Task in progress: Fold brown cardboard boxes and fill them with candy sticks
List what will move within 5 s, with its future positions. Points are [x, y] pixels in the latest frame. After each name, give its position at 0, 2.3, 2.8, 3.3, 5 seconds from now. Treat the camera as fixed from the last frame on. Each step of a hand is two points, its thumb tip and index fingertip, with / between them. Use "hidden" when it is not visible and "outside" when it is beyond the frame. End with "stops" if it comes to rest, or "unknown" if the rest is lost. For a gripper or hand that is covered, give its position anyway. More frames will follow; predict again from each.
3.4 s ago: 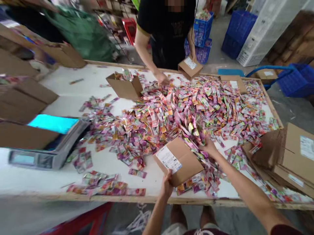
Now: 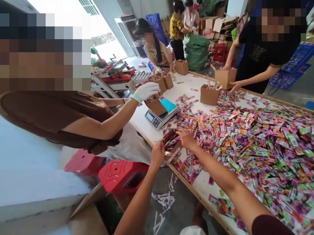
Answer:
brown cardboard box with white label: [172, 144] [175, 109] stops
brown cardboard box with white label: hidden outside [273, 221] [273, 222] [224, 176]
left hand: [163, 145]/[165, 140] outside/[310, 234] outside/[264, 217] [263, 202]/[257, 193] [219, 176]/[214, 170]
right hand: [182, 139]/[176, 134] outside [293, 222]/[291, 215] outside/[294, 230] [306, 189]/[311, 193]

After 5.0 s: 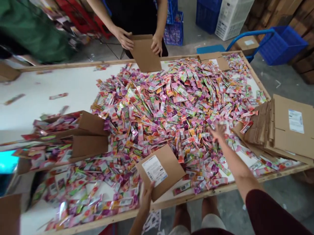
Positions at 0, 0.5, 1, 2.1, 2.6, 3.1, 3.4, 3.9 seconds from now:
brown cardboard box with white label: [160, 172] [172, 165] [175, 163] [178, 160] [128, 188] [58, 227] [66, 214] [57, 223]
bunch of colorful candy sticks: [201, 137] [169, 139] [174, 154] [175, 156] [127, 182] [60, 218] [69, 210] [60, 214]
left hand: [154, 179]/[151, 174] [172, 173]/[175, 164] [167, 175]/[169, 158] [163, 167]/[167, 160] unknown
right hand: [210, 125]/[215, 123] [173, 149]/[169, 134] [174, 167]/[172, 166] [167, 159]/[165, 154] [199, 132]/[201, 127] [205, 137]/[207, 138] [199, 145]/[199, 142] [203, 151]/[205, 148]

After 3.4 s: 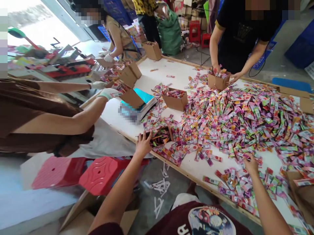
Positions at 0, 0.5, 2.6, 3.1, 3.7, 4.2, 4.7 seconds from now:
brown cardboard box with white label: hidden hidden outside [281, 186] [242, 172] [257, 173] [235, 175]
left hand: [151, 145]/[152, 131] [163, 133]/[162, 134] outside [308, 223]/[304, 190] [187, 143]/[183, 134] [252, 187]/[255, 169] [231, 168]/[228, 163]
right hand: [245, 156]/[244, 155] [247, 163]/[248, 163] unknown

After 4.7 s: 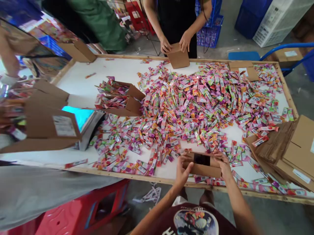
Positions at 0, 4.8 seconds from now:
right hand: [214, 157]/[215, 158] [189, 148]/[190, 145]

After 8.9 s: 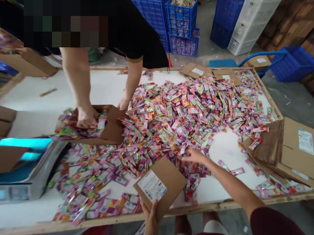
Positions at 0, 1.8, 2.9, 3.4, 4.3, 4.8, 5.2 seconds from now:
brown cardboard box with white label: [160, 186] [186, 179] [146, 195] [145, 195] [133, 213] outside outside
bunch of colorful candy sticks: [183, 149] [180, 158] [147, 191] [149, 184] [133, 204] outside [79, 220]
left hand: [155, 197]/[142, 195] [183, 178]/[183, 167] [135, 208]/[128, 195] [158, 191]/[161, 186] unknown
right hand: [185, 157]/[185, 151] [187, 170]/[181, 173] [194, 154]/[196, 141] [196, 176]/[196, 159] [142, 206]/[129, 196] [171, 163]/[173, 159] [145, 176]/[141, 174]

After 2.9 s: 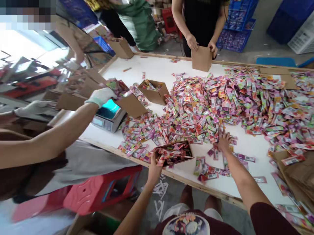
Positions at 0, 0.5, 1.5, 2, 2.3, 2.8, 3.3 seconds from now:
brown cardboard box with white label: [173, 153] [174, 151] [168, 156] [130, 158] [133, 151] [135, 149] [130, 151]
bunch of colorful candy sticks: [172, 153] [174, 149] [162, 156] [129, 159] [132, 150] [136, 146] [127, 148]
left hand: [162, 160]/[159, 150] [180, 156]/[182, 155] unknown
right hand: [214, 143]/[219, 133] [211, 162]/[214, 148] [167, 160]/[161, 150] [194, 140]/[195, 138] [173, 141]/[171, 139] [179, 145]/[183, 148] [190, 157]/[189, 160]

